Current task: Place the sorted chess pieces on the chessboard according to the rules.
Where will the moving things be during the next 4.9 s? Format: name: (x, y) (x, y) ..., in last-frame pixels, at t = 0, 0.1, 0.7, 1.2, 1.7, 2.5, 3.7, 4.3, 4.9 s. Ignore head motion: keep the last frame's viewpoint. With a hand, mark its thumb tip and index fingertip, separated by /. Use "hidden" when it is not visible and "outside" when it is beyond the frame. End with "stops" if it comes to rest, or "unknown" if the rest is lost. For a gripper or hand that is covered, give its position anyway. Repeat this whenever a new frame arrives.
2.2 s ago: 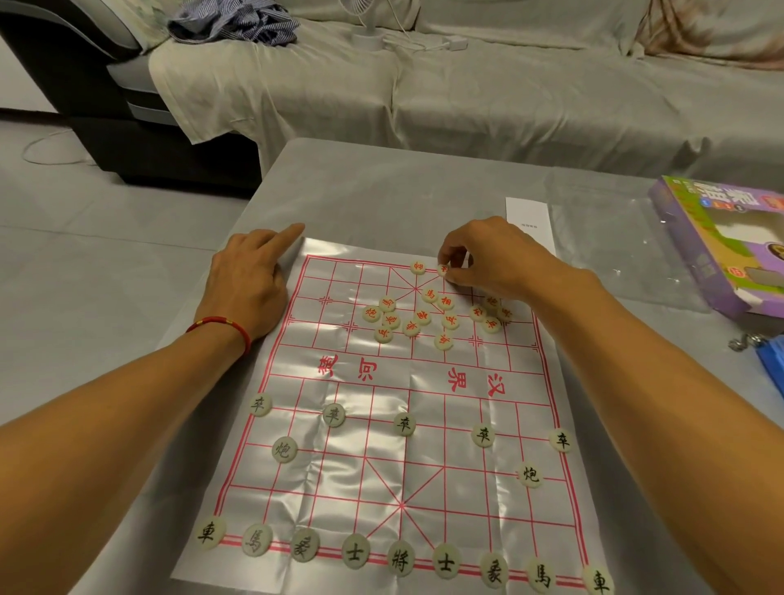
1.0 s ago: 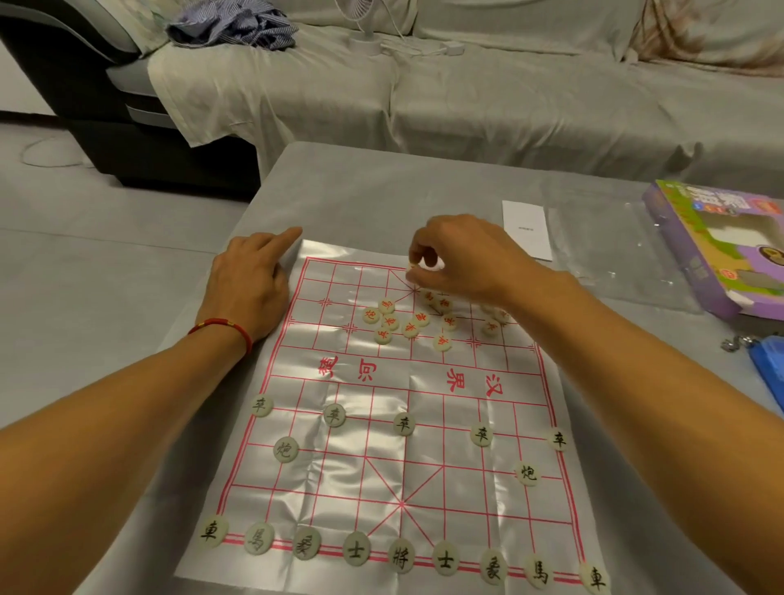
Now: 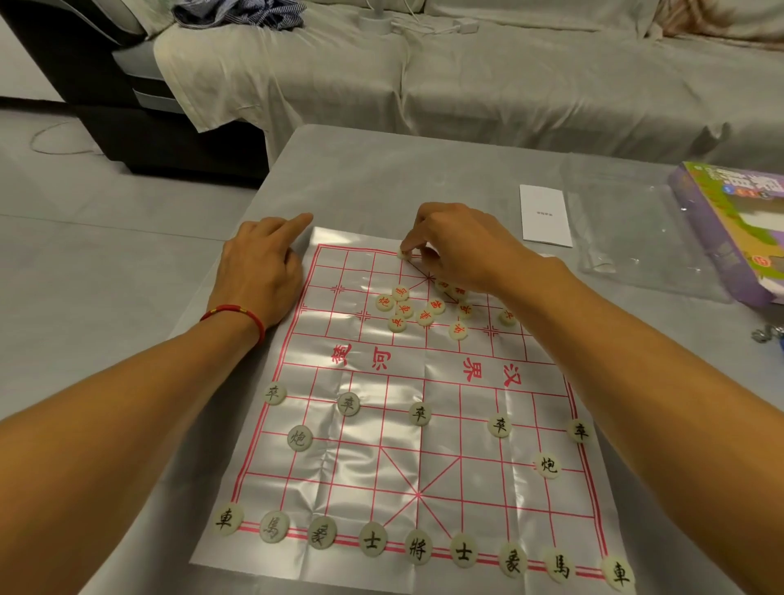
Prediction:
red horse chess piece: (401, 293) (401, 293) (397, 291) (344, 244) (349, 246) (350, 246) hidden hidden hidden
red chariot chess piece: (404, 309) (404, 309) (404, 309) (404, 309) (404, 309) (404, 309) (342, 241) (319, 244) (320, 242)
right hand: (413, 254)/(399, 244) (414, 255)/(402, 244) (399, 293)/(386, 275) (350, 255)/(335, 236) (348, 251)/(343, 237) (349, 250)/(350, 235) (331, 246)/(350, 235) (324, 238)/(317, 222) (313, 229)/(317, 220)

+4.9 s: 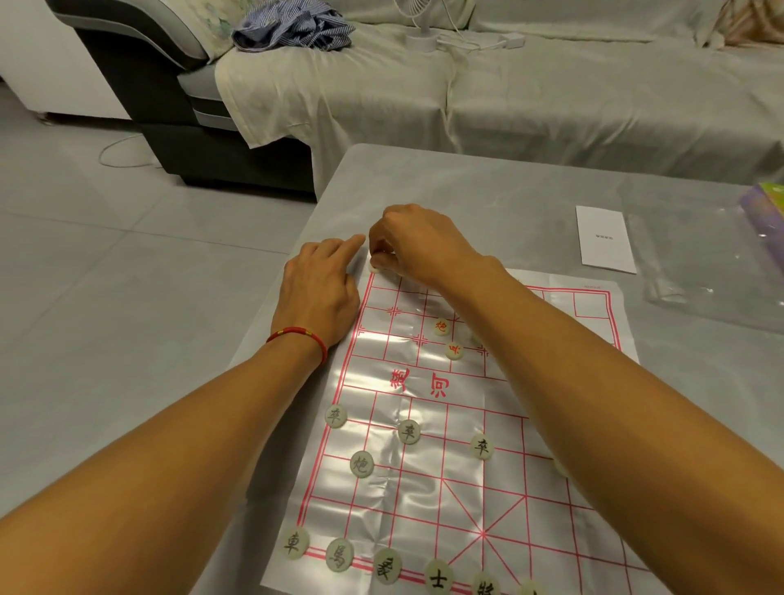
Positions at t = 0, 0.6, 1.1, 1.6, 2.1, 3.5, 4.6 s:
red chariot chess piece: (483, 339) (483, 339) (486, 334) (615, 295) (606, 293) hidden (609, 299)
red soldier chess piece: hidden (581, 347) (581, 347) (581, 347) (581, 347) (576, 352) (630, 374)
right hand: (368, 250)/(372, 240) (523, 258)/(519, 252) (476, 335)/(475, 303) (606, 303)/(608, 282) (595, 303)/(593, 279) (563, 349)/(562, 327) (616, 379)/(624, 355)

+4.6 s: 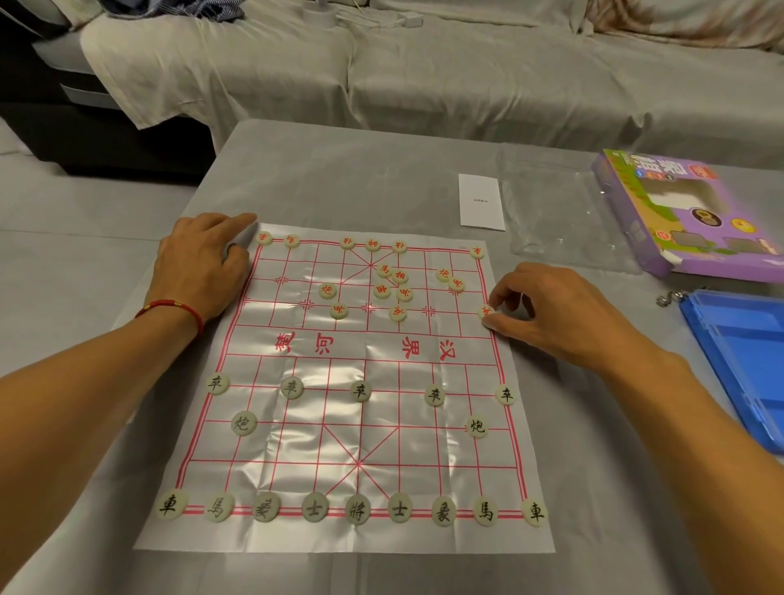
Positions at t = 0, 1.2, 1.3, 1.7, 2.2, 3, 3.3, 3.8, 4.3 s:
red soldier chess piece: (397, 314) (431, 306) (431, 307) (428, 309) hidden hidden hidden hidden hidden
red soldier chess piece: (338, 312) (338, 312) (338, 312) (338, 312) (338, 312) (362, 307) (368, 304) (367, 306) hidden
right hand: (480, 320)/(489, 300) (422, 312)/(419, 288) (424, 314)/(421, 286) (429, 313)/(427, 293) (408, 311)/(405, 294) (355, 306)/(364, 287) (361, 300)/(365, 288) (367, 308)/(365, 294) (331, 284)/(327, 258)

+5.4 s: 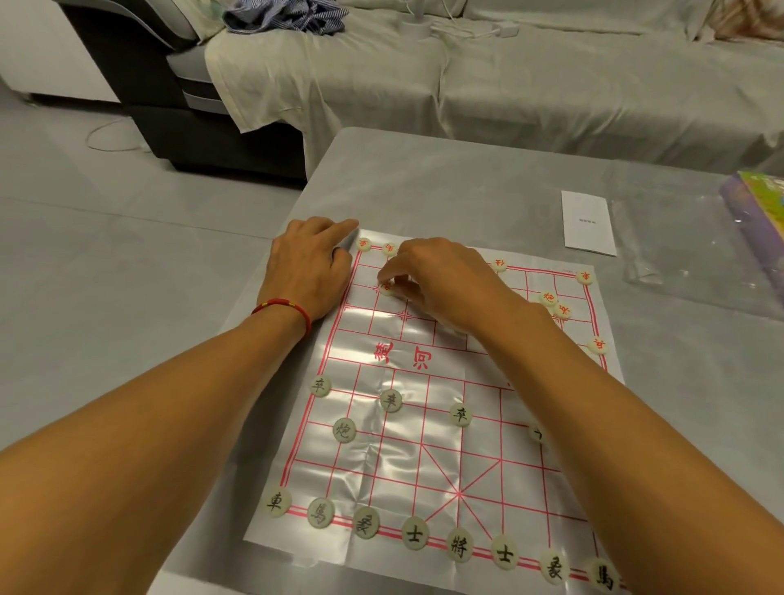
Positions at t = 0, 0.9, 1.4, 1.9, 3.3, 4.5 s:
red cannon chess piece: (549, 298) (549, 298) (549, 298) (549, 298) (595, 310) (570, 315)
right hand: (390, 286)/(378, 272) (451, 252)/(448, 237) (550, 294)/(543, 278) (550, 296)/(554, 278) (583, 324)/(578, 299) (559, 312)/(567, 291)

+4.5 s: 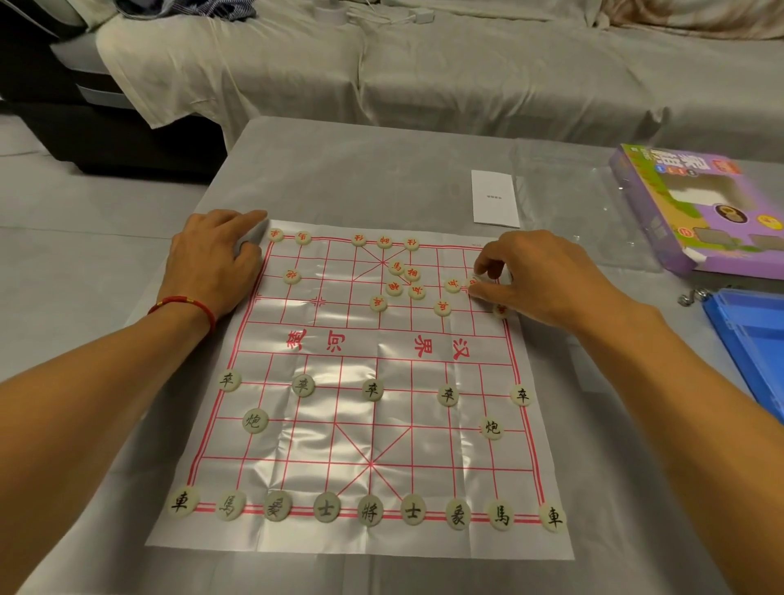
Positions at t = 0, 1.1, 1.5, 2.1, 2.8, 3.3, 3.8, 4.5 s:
red soldier chess piece: (453, 286) (453, 286) (443, 282) (306, 298) (319, 299) stops
red soldier chess piece: (416, 291) (416, 291) (416, 291) (416, 291) (416, 291) (416, 291) (411, 291) (250, 292)
right hand: (465, 283)/(473, 263) (461, 292)/(460, 266) (437, 288)/(437, 266) (315, 305)/(292, 277) (314, 298)/(322, 286) (421, 244)/(418, 232) (402, 294)/(407, 276) (257, 291)/(241, 274)

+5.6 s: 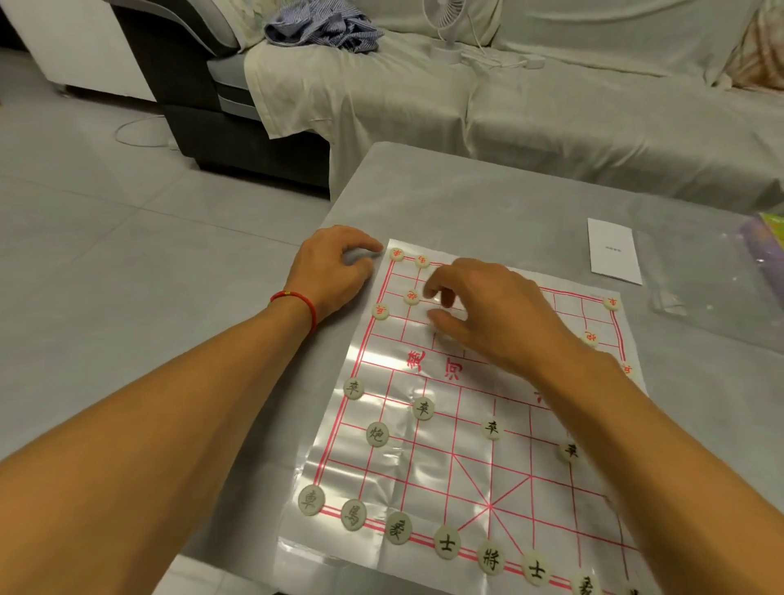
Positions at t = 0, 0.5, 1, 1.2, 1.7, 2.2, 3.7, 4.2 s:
red elephant chess piece: (529, 316) (529, 316) (538, 317) (590, 301) (555, 289) stops
left hand: (371, 256)/(377, 245) (377, 237)/(375, 224) (512, 292)/(523, 280) (512, 292)/(519, 274) (488, 278)/(504, 259) (481, 269)/(499, 252) (536, 274)/(522, 247) (520, 276)/(506, 251)
right hand: (424, 309)/(423, 287) (557, 321)/(554, 304) (532, 313)/(533, 299) (584, 300)/(584, 285) (550, 288)/(551, 274) (564, 292)/(561, 273) (539, 285)/(548, 280) (548, 292)/(548, 280)

